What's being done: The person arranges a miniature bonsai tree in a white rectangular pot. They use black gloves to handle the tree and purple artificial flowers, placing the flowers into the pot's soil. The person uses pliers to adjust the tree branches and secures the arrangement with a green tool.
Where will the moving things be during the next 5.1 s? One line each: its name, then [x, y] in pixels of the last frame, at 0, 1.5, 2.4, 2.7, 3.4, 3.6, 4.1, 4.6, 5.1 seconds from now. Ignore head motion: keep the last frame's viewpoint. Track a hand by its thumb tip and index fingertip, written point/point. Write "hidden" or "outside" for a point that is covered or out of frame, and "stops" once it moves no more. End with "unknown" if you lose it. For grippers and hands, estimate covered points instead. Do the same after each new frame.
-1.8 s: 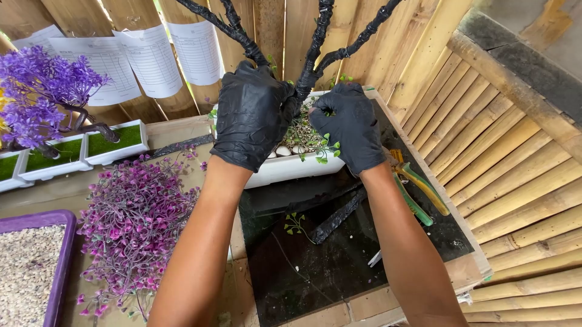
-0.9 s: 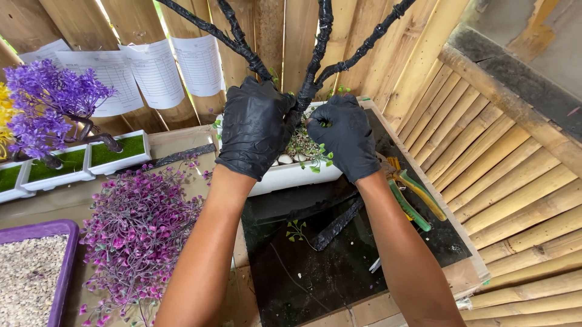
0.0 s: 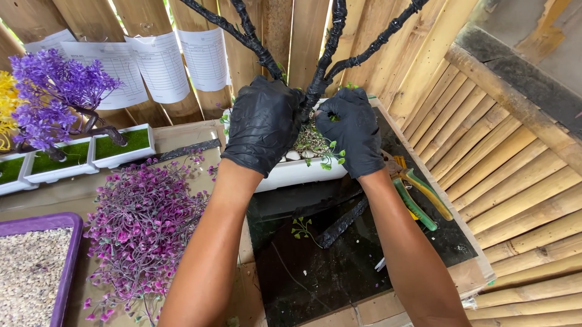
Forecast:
small green leafy sprig: [301, 227] [301, 227] [301, 227] [301, 227] [303, 230] [305, 230] [294, 226] [263, 224] [245, 216]
left hand: [301, 107]/[299, 94] [298, 106]/[297, 109] [308, 124]/[305, 114] [300, 150]/[316, 109] [285, 229]/[289, 232] [290, 230]/[293, 234] [280, 238]/[287, 228] [253, 218]/[260, 216] [253, 216]/[253, 217]
right hand: [311, 111]/[320, 106] [311, 108]/[320, 95] [366, 78]/[368, 79] [401, 88]/[382, 95] [397, 155]/[394, 150] [391, 162]/[377, 151] [337, 184]/[319, 175] [258, 223]/[240, 189] [265, 220]/[257, 208]

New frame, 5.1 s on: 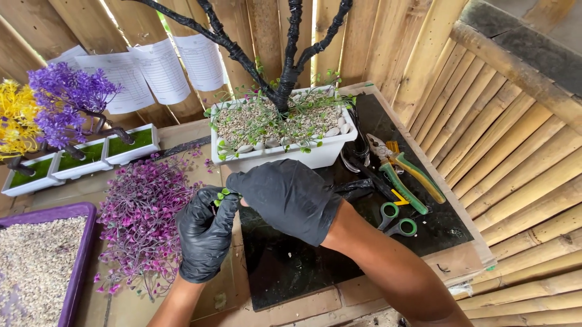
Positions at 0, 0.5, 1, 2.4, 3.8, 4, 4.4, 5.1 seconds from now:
small green leafy sprig: [221, 196] [226, 197] [339, 122] [365, 85] hidden hidden hidden hidden
left hand: [231, 197]/[232, 197] [235, 204]/[238, 201] [243, 199]/[251, 198] [266, 201]/[232, 163] [259, 199]/[223, 168] [258, 200]/[221, 169] [258, 201]/[221, 171] [264, 200]/[229, 168]
right hand: [241, 200]/[234, 189] [238, 195]/[228, 194] [334, 137]/[329, 134] [362, 89]/[373, 77] [308, 65]/[298, 51] [325, 47]/[316, 45] [331, 50]/[324, 46] [313, 82]/[311, 62]

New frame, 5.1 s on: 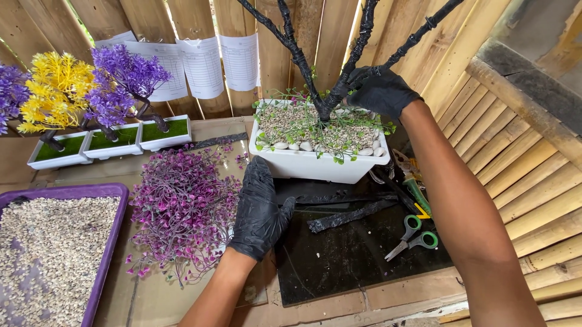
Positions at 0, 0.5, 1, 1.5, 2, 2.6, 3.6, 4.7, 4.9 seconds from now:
small green leafy sprig: hidden hidden hidden [399, 187] [383, 208] hidden [386, 212] stops
left hand: [294, 197]/[266, 163] [295, 197]/[266, 162] [290, 197]/[263, 162] [294, 196]/[265, 162] [274, 196]/[268, 176] [303, 222]/[304, 211] [300, 221]/[299, 206] stops
right hand: [350, 92]/[349, 74] [354, 96]/[352, 83] [357, 86]/[354, 69] [393, 193]/[387, 183] [379, 198]/[375, 191] [344, 197]/[346, 182] [405, 134]/[392, 135] [373, 163]/[391, 138] [371, 162]/[391, 134]

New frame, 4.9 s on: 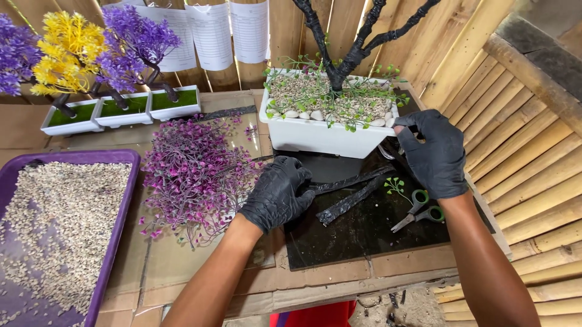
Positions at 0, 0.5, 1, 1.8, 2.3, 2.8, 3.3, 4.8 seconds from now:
pile of purple artificial flowers: [197, 175] [197, 175] [197, 175] [197, 175] [210, 181] [207, 177] [208, 177] [199, 179]
left hand: [311, 194]/[309, 178] [308, 183]/[305, 179] [259, 295]/[256, 264] [248, 209]/[240, 177] [221, 173]/[205, 133] [225, 186]/[215, 146] [225, 188]/[216, 147] [224, 185]/[203, 142]
right hand: [382, 136]/[404, 108] [396, 160]/[409, 143] [484, 243]/[486, 241] [342, 209]/[343, 197] [315, 204]/[316, 190] [264, 165]/[260, 144] [328, 182]/[326, 172] [226, 156]/[227, 137]

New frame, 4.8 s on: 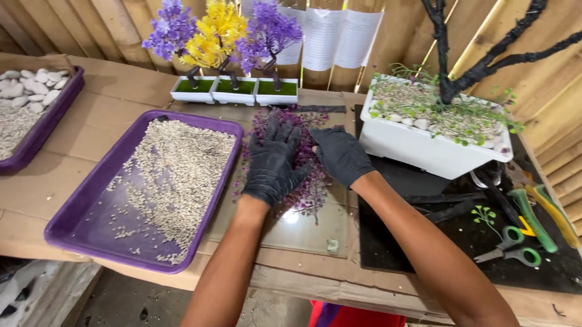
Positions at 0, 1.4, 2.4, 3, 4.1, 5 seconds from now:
thin purple flower sprig: hidden [353, 146] [370, 142] [334, 151] hidden hidden
left hand: [310, 172]/[300, 130] [300, 166]/[301, 131] [306, 219]/[306, 185] [284, 234]/[277, 192] [297, 251]/[280, 197] [297, 253]/[276, 198]
right hand: [311, 148]/[314, 131] [368, 157]/[370, 150] [403, 172]/[395, 166] [350, 164]/[347, 161] [335, 183]/[324, 184] [346, 178]/[334, 172]

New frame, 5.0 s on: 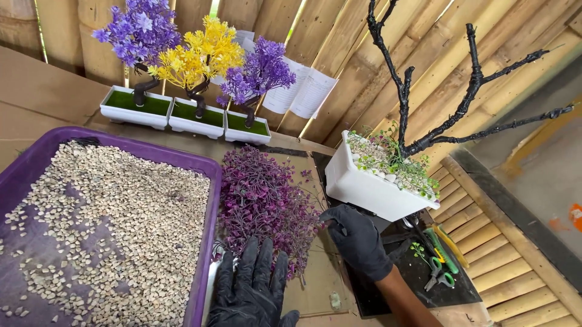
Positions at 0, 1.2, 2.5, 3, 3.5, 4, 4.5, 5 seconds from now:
tiny purple flower cluster: [306, 174] [306, 174] hidden [318, 186] [347, 203] [381, 221] [423, 245] [423, 245]
right hand: [334, 224]/[323, 218] [338, 219]/[328, 215] [318, 191]/[303, 166] [329, 194]/[322, 189] [437, 238]/[430, 231] [433, 242]/[427, 234] [331, 237]/[323, 211] [319, 243]/[315, 216]

